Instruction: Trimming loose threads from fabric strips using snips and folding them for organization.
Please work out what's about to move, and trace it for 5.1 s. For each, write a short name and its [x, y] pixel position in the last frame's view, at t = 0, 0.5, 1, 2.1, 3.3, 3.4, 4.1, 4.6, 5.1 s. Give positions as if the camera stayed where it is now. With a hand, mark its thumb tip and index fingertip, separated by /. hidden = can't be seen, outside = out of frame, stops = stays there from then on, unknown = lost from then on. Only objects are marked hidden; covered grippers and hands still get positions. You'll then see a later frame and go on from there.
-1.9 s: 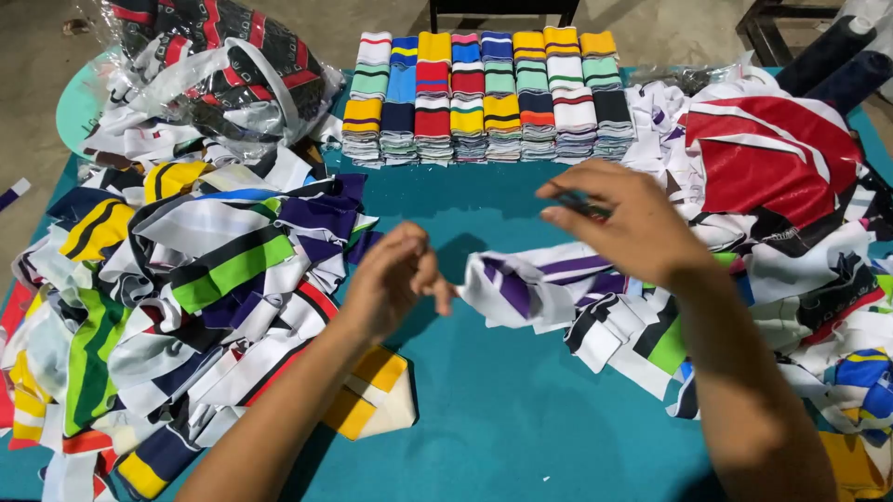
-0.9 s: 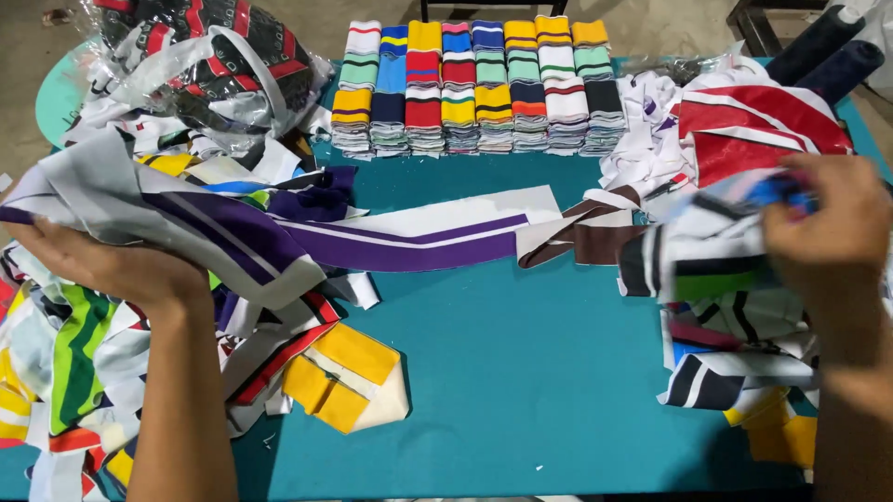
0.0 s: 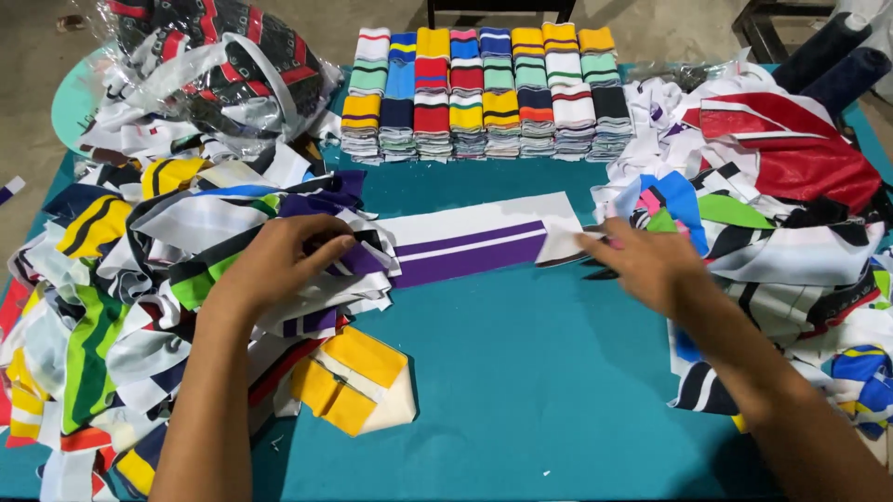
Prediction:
white and purple striped fabric strip: [426, 248] [434, 251] [410, 252] [411, 259] [465, 278] [467, 280] [453, 281] [448, 273] [443, 273]
red and green thread snips: [603, 258] [633, 227] [543, 270] [650, 218] [577, 235] [574, 235] [561, 241] [556, 226] [554, 294]
bunch of multicolored fabric strips: [691, 223] [701, 224] [686, 220] [713, 219] [692, 222] stops
left hand: [349, 241]/[356, 234] [412, 245]/[411, 231] [502, 243]/[474, 218] [474, 219]/[465, 207] [501, 248]/[507, 198] [512, 268]/[519, 247] [495, 234]/[513, 207] [468, 221]/[486, 198] [470, 221]/[479, 190]
right hand: [630, 270]/[582, 242] [633, 245]/[613, 192] [545, 248]/[519, 249] [638, 192]/[654, 168] [539, 244]/[539, 235] [533, 245]/[531, 240] [539, 245]/[538, 215] [545, 232]/[530, 224] [540, 290]/[516, 277]

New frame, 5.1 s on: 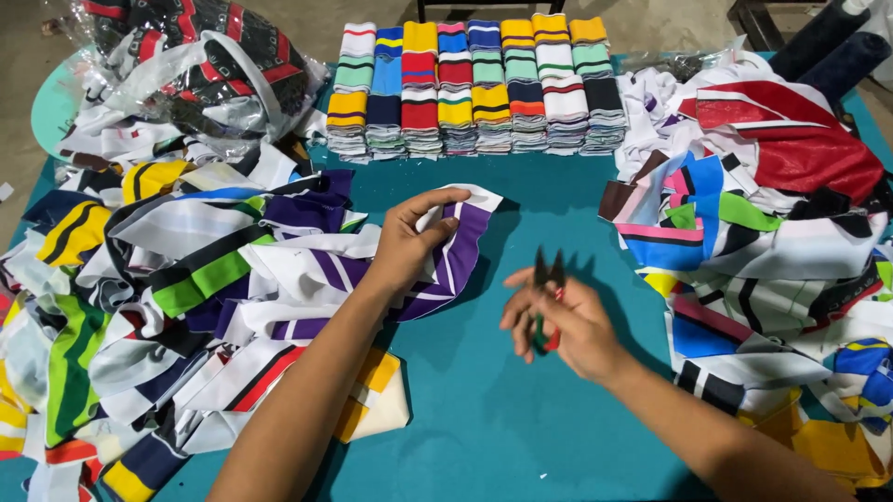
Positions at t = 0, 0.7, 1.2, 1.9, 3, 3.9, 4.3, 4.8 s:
white and purple striped fabric strip: [433, 276] [441, 289] [459, 291] [448, 309] [441, 293] [438, 299] stops
red and green thread snips: [547, 296] [547, 235] [554, 236] [550, 251] [537, 262] [521, 264] [525, 267] [527, 269]
left hand: [460, 222]/[468, 190] [481, 242]/[492, 202] [482, 239]/[489, 197] [494, 275]/[513, 257] [473, 244]/[469, 211] [483, 258]/[483, 221] [486, 262]/[486, 221] [485, 266]/[487, 224]
right hand: [533, 292]/[508, 279] [528, 243]/[515, 206] [526, 252]/[523, 235] [514, 271]/[511, 257] [542, 237]/[537, 294] [526, 247]/[542, 301] [527, 246]/[545, 297] [526, 242]/[548, 294]

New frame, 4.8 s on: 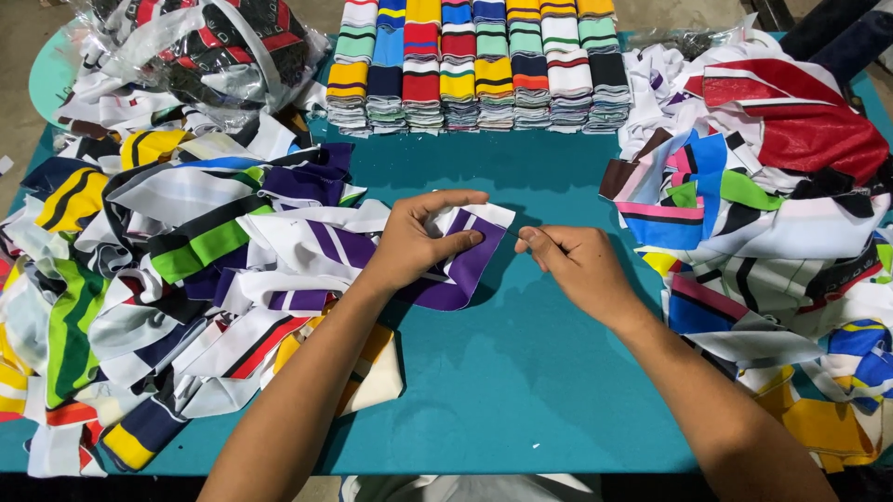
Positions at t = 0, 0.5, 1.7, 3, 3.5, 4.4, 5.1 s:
white and purple striped fabric strip: [438, 275] [437, 275] [442, 277] [448, 278] [449, 278] [452, 278] [458, 279]
red and green thread snips: [523, 243] [522, 241] [513, 239] [509, 239] stops
left hand: [482, 240]/[485, 197] [484, 238]/[484, 193] [487, 246]/[491, 200] [489, 250]/[494, 201] [494, 255]/[499, 206] [496, 256]/[502, 207] [499, 265]/[508, 212]

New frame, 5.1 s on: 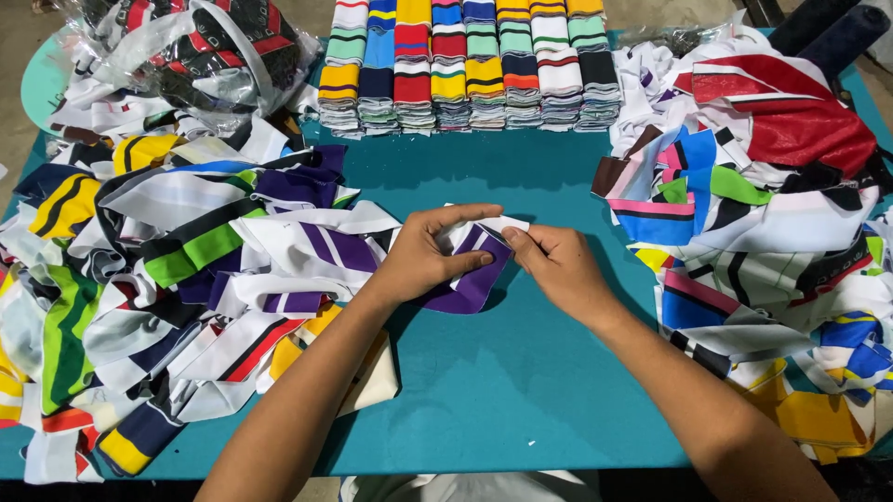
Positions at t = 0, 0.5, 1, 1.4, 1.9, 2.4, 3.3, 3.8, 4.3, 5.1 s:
red and green thread snips: [498, 237] [498, 239] [499, 241] [496, 240] [497, 240] [496, 241] [495, 240] [496, 239] [496, 240] [531, 230]
left hand: [491, 263]/[499, 211] [495, 268]/[502, 208] [496, 268]/[502, 209] [498, 265]/[504, 207] [498, 265]/[502, 205] [498, 266]/[503, 205] [500, 268]/[505, 206] [500, 267]/[504, 204] [499, 265]/[505, 200] [504, 280]/[503, 184]
right hand: [510, 225]/[527, 272] [508, 227]/[522, 273] [508, 226]/[520, 273] [506, 226]/[520, 273] [508, 226]/[522, 273] [507, 226]/[522, 274] [505, 226]/[524, 276] [506, 227]/[524, 276] [506, 228]/[526, 278] [506, 243]/[506, 221]

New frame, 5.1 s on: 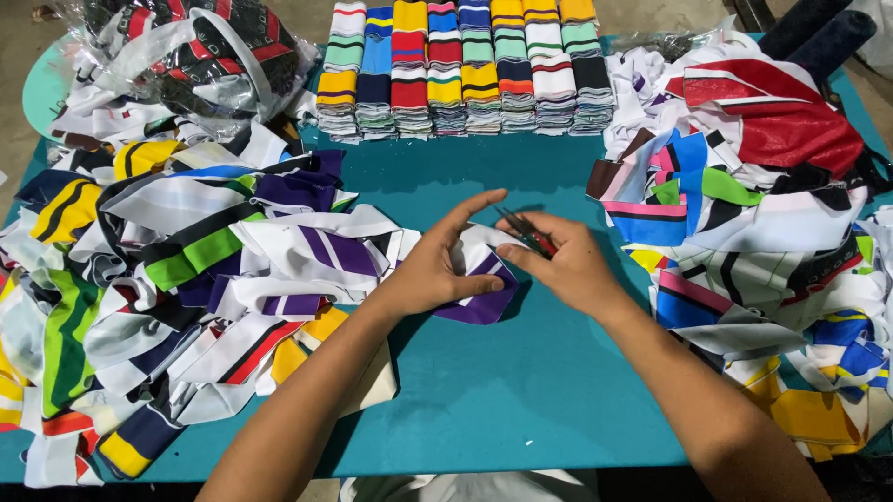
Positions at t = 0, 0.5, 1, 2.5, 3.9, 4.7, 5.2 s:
white and purple striped fabric strip: [460, 276] [445, 239] [438, 277] [513, 215] [582, 183] [648, 187] [642, 188]
red and green thread snips: [527, 233] [630, 183] [546, 247] hidden [668, 171] [764, 166] [758, 170]
yellow and cream fabric collar: [354, 363] [354, 363] [354, 363] [354, 363] [354, 363] [354, 363] [309, 358]
left hand: [501, 283]/[499, 188] [448, 242]/[457, 199] [484, 270]/[488, 269] [326, 250]/[343, 248] [546, 151]/[565, 171] [237, 255]/[249, 235] [310, 294]/[319, 269]
right hand: [503, 247]/[503, 224] [599, 186]/[605, 198] [509, 266]/[509, 208] [764, 161]/[755, 153] [646, 208]/[653, 158] [728, 153]/[736, 170] [723, 151]/[729, 172]

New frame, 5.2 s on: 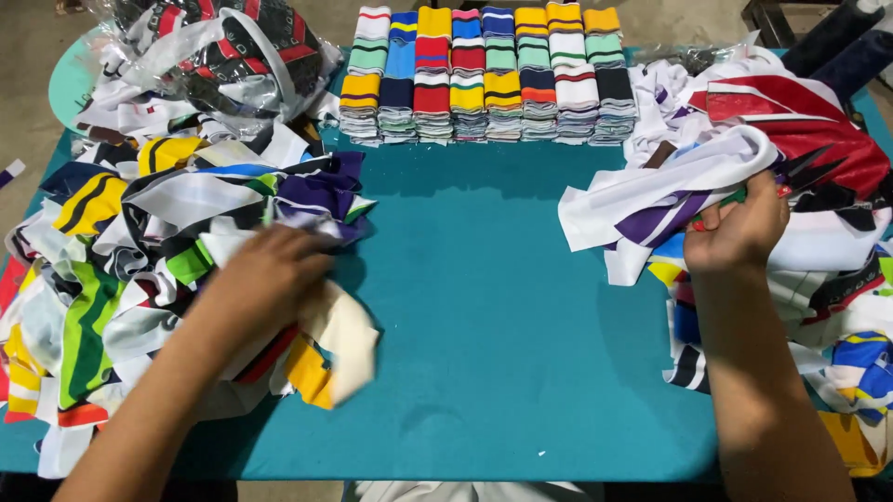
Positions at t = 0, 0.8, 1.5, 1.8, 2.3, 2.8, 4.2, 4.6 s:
white and purple striped fabric strip: [663, 192] [647, 184] [478, 235] [484, 214] [470, 223] [468, 214] [461, 208] [461, 209]
red and green thread snips: [784, 179] [737, 166] [573, 167] [575, 183] [560, 210] [579, 190] [525, 240] [522, 239]
yellow and cream fabric collar: [329, 349] [294, 287] [342, 293] stops
left hand: [328, 286]/[336, 260] [296, 293]/[303, 245] [479, 193]/[474, 266] [449, 142]/[478, 188] [480, 193]/[498, 205] [493, 202]/[495, 201] [490, 220]/[475, 184] [510, 227]/[482, 189]
right hand: [749, 159]/[755, 180] [686, 165]/[687, 175] [520, 207]/[509, 159] [529, 221]/[533, 187] [523, 233]/[523, 223] [554, 197]/[545, 198] [541, 230]/[516, 268] [536, 231]/[515, 265]

